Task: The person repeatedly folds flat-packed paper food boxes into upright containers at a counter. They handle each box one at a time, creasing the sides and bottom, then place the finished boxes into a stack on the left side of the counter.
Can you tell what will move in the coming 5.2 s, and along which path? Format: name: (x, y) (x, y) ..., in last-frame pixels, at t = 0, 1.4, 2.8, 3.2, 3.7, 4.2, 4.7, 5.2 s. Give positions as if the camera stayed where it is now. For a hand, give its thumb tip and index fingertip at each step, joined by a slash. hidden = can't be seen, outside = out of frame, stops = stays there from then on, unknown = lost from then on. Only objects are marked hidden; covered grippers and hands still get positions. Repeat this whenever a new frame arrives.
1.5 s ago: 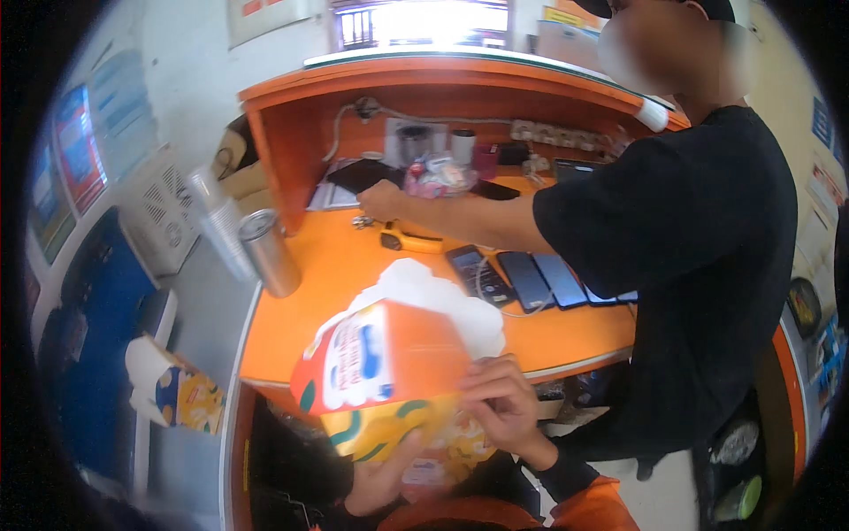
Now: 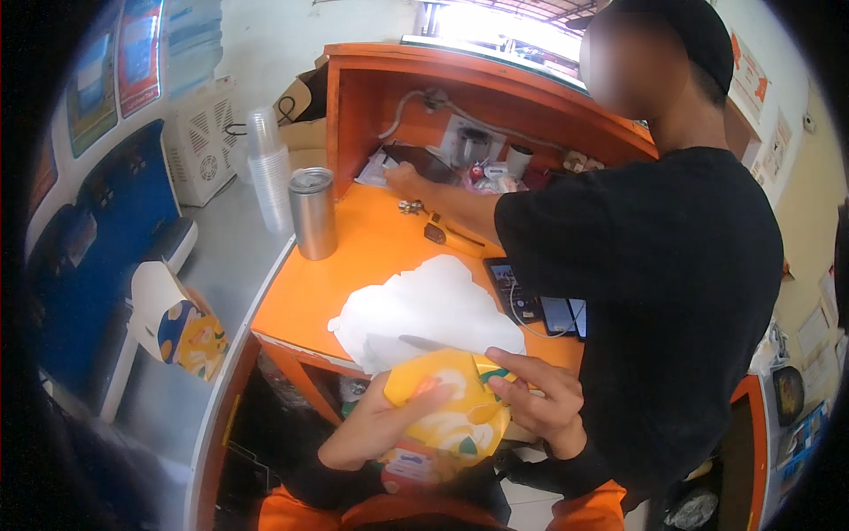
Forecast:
colorful printed paper food box: (444, 402) (438, 414) (151, 294) (167, 291) (158, 280) stops
colorful printed paper food box: hidden hidden (424, 339) (424, 339) (424, 339) (427, 344) (433, 350) (443, 304)
left hand: (444, 388)/(456, 367) (435, 429)/(443, 410) (159, 285)/(149, 264) (173, 272)/(165, 263) (368, 403)/(370, 363) (438, 416)/(428, 371) (430, 389)/(440, 362) (397, 376)/(412, 349)
right hand: (499, 387)/(490, 379) (475, 402)/(474, 363) (478, 391)/(472, 357) (461, 405)/(462, 364) (453, 414)/(443, 382) (454, 405)/(455, 372) (461, 374)/(456, 369) (418, 362)/(437, 291)

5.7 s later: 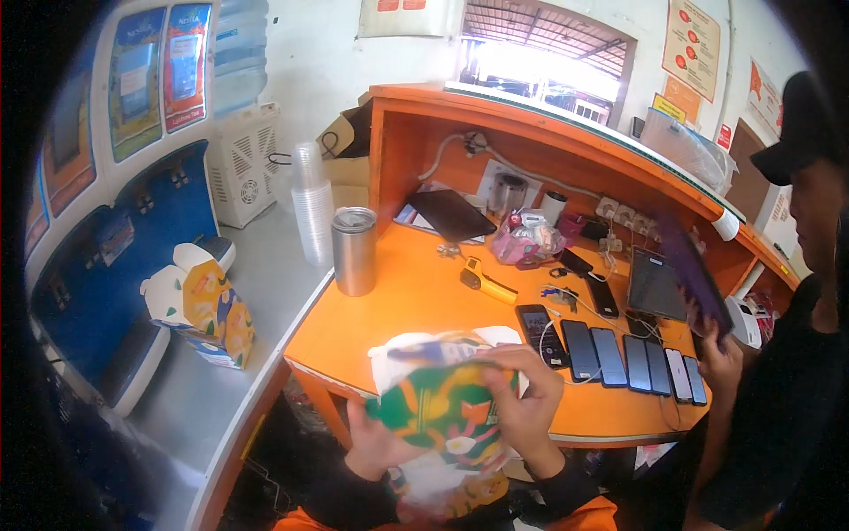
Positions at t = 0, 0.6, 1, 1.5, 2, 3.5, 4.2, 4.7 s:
colorful printed paper food box: (444, 398) (450, 399) (440, 399) (471, 410) (521, 328) (448, 350) (456, 413) (451, 366)
left hand: (360, 398)/(438, 364) (449, 401)/(453, 374) (434, 396)/(438, 369) (482, 422)/(484, 384) (482, 431)/(491, 410) (441, 396)/(435, 358) (442, 435)/(453, 410) (482, 462)/(482, 418)
right hand: (478, 374)/(485, 358) (489, 384)/(489, 374) (481, 400)/(471, 364) (517, 388)/(514, 366) (480, 414)/(501, 359) (501, 397)/(516, 389) (496, 424)/(508, 381) (500, 426)/(534, 350)

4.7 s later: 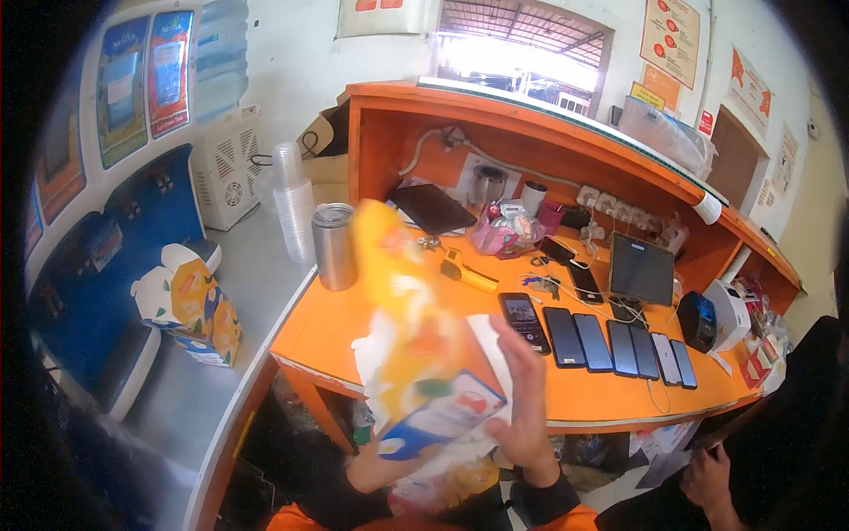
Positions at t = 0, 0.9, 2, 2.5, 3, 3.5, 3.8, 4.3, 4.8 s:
colorful printed paper food box: (424, 352) (410, 396) (403, 362) (401, 400) (387, 368) (422, 411) (428, 409) (412, 418) (422, 413)
left hand: (461, 448)/(459, 403) (436, 453)/(452, 423) (387, 388)/(388, 364) (370, 396)/(383, 371) (403, 410)/(392, 382) (426, 458)/(449, 417) (373, 427)/(416, 398) (413, 404)/(424, 381) (426, 410)/(427, 384)
right hand: (473, 410)/(505, 333) (439, 431)/(430, 407) (444, 401)/(460, 393) (441, 420)/(454, 407) (446, 403)/(458, 367) (442, 424)/(427, 381) (464, 375)/(466, 369) (465, 391)/(455, 397) (467, 381)/(454, 393)

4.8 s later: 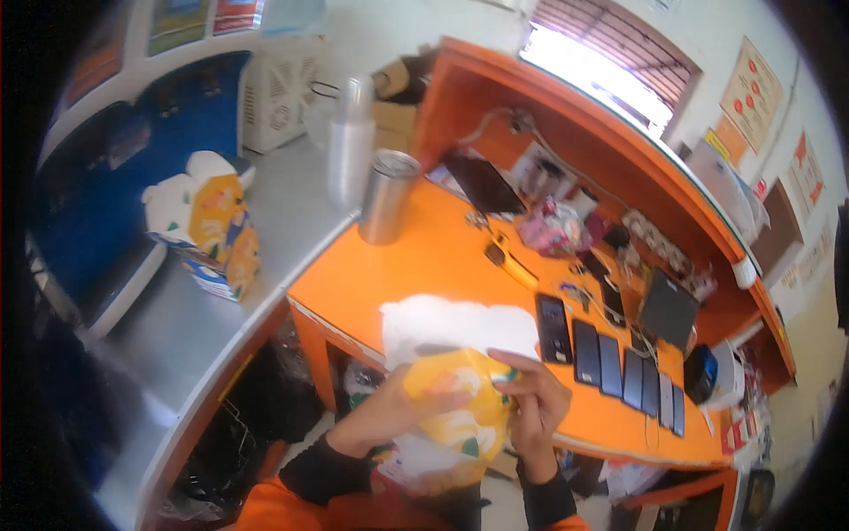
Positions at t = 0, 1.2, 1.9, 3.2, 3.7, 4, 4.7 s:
colorful printed paper food box: (458, 405) (454, 419) (482, 412) (480, 466) (472, 397) (489, 295) (187, 175)
left hand: (466, 403)/(467, 372) (462, 418)/(475, 388) (419, 482)/(408, 393) (409, 488)/(417, 402) (358, 450)/(255, 297) (215, 249)/(130, 253) (223, 235)/(144, 218)
right hand: (517, 381)/(500, 390) (519, 402)/(492, 369) (468, 471)/(500, 391) (599, 411)/(517, 399) (519, 425)/(488, 377) (431, 421)/(462, 342) (185, 226)/(230, 130)

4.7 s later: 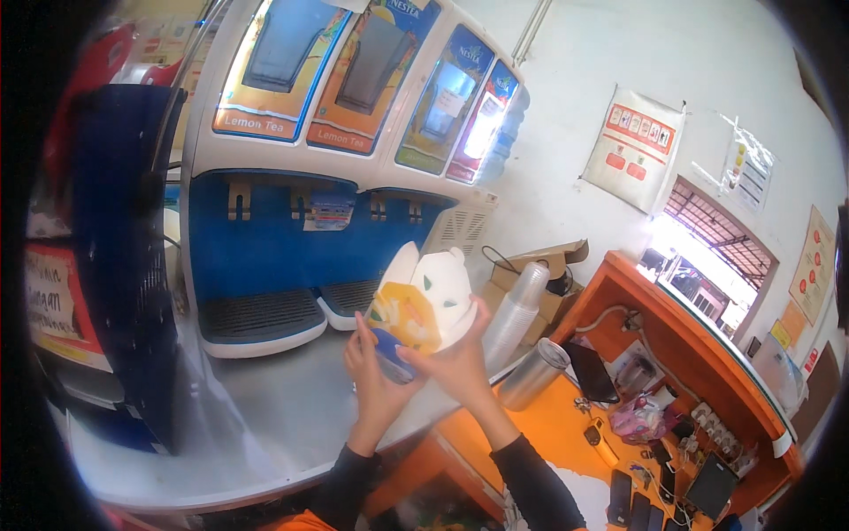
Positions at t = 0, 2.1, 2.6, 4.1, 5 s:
left hand: (426, 368)/(356, 315) (417, 358)/(346, 308) (418, 356)/(338, 318) (405, 332)/(342, 292) (402, 352)/(354, 323)

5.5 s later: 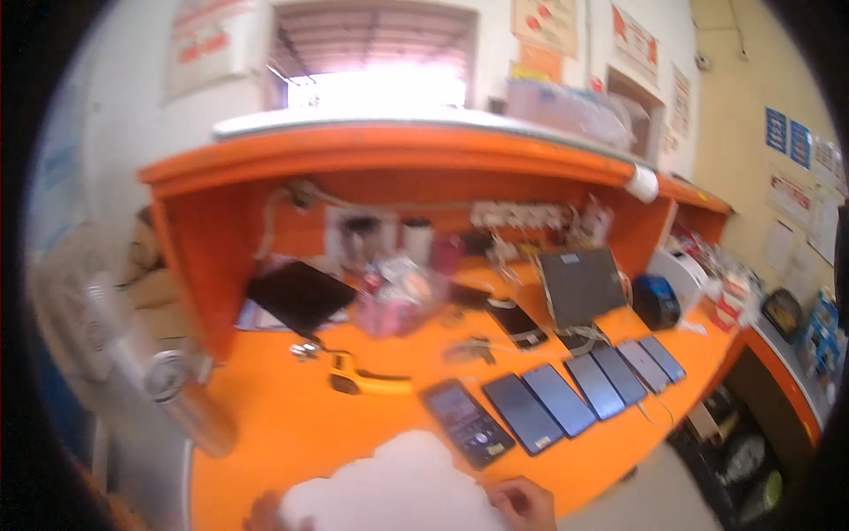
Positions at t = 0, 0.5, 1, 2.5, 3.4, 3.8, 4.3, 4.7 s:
colorful printed paper food box: (391, 494) (393, 481) (394, 477) outside outside outside outside outside
left hand: (303, 523)/(270, 499) (304, 518)/(281, 496) (301, 519)/(282, 495) outside outside outside unknown
right hand: (497, 494)/(499, 490) (481, 504)/(488, 486) (483, 501)/(490, 484) outside outside outside outside outside

